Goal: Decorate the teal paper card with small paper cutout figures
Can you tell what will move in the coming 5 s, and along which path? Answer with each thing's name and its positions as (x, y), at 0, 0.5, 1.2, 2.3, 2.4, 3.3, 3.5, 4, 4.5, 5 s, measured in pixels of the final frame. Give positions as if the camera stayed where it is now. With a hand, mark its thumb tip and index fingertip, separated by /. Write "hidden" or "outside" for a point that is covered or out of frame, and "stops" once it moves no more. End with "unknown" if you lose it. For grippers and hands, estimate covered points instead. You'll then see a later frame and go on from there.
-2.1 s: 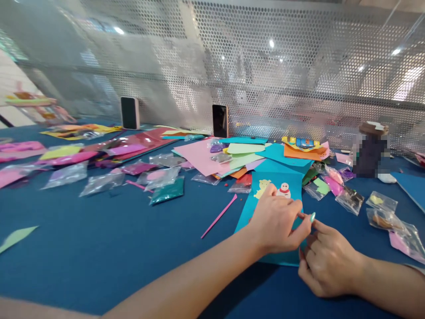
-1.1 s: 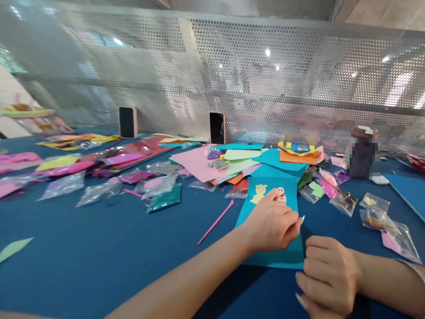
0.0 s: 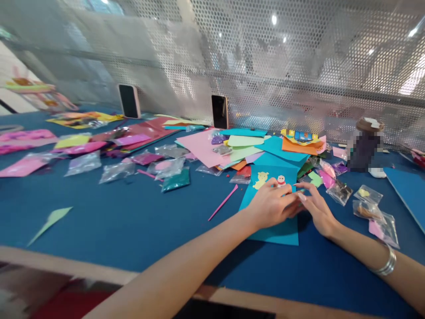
small pink paper cutout: (299, 198) (296, 200) (297, 199) hidden hidden hidden hidden hidden (299, 212) (299, 208)
left hand: (299, 204)/(294, 202) (302, 204)/(293, 200) (294, 201)/(291, 204) (299, 216)/(294, 212) (298, 216)/(294, 211) (297, 219)/(291, 217) (294, 216)/(289, 217) (297, 214)/(289, 214) (296, 217)/(285, 225) (299, 210)/(287, 220)
right hand: (299, 197)/(295, 189) (297, 199)/(294, 201) (299, 199)/(295, 192) (297, 216)/(299, 224) (294, 216)/(301, 225) (295, 218)/(303, 229) (294, 226)/(298, 227) (295, 222)/(302, 224) (298, 213)/(301, 223) (297, 204)/(298, 217)

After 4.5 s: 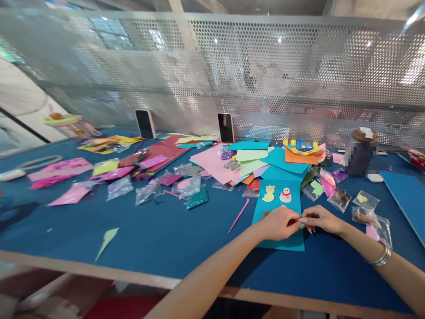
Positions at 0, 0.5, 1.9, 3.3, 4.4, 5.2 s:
right hand: (302, 221)/(305, 229) (301, 214)/(303, 224) (301, 219)/(303, 227) (302, 225)/(311, 235) (301, 223)/(305, 229) (306, 212)/(310, 224)

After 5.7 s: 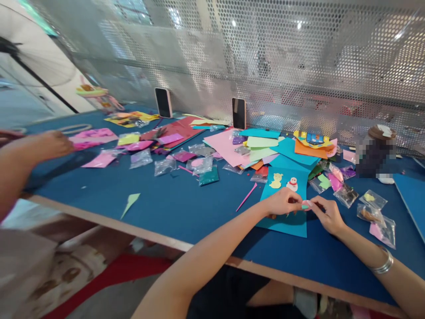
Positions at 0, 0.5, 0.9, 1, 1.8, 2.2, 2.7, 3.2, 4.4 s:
left hand: (308, 208)/(299, 214) (308, 209)/(300, 210) (304, 206)/(299, 211) (304, 206)/(299, 210) (305, 205)/(301, 207) (304, 203)/(300, 205) (305, 205)/(299, 206) (306, 201)/(296, 206) (306, 209)/(294, 213)

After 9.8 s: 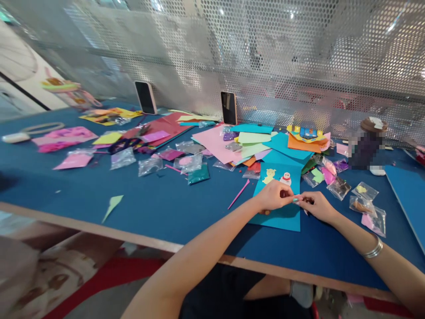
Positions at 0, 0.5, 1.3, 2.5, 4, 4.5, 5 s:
left hand: (298, 199)/(292, 201) (298, 199)/(293, 201) (297, 203)/(295, 198) (300, 198)/(292, 200) (298, 197)/(289, 201) (293, 192)/(292, 183) (296, 197)/(296, 189)
right hand: (295, 202)/(300, 208) (295, 206)/(294, 209) (295, 205)/(297, 211) (295, 202)/(295, 205) (299, 197)/(297, 195) (276, 211)/(285, 181) (279, 208)/(288, 183)

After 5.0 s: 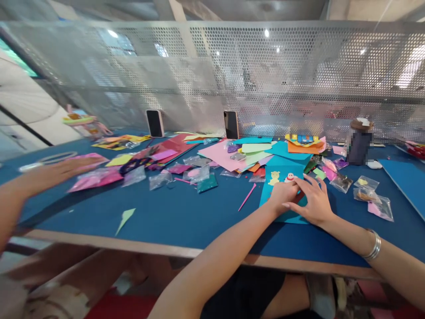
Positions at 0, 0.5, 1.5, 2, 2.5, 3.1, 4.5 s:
left hand: (302, 193)/(300, 186) (298, 192)/(297, 193) (299, 194)/(294, 195) (298, 194)/(296, 194) (299, 194)/(294, 196) (300, 195)/(295, 196) (307, 216)/(300, 219)
right hand: (287, 202)/(293, 178) (296, 193)/(292, 179) (296, 198)/(290, 182) (299, 196)/(291, 184) (296, 200)/(291, 185) (300, 197)/(290, 189) (300, 208)/(291, 193)

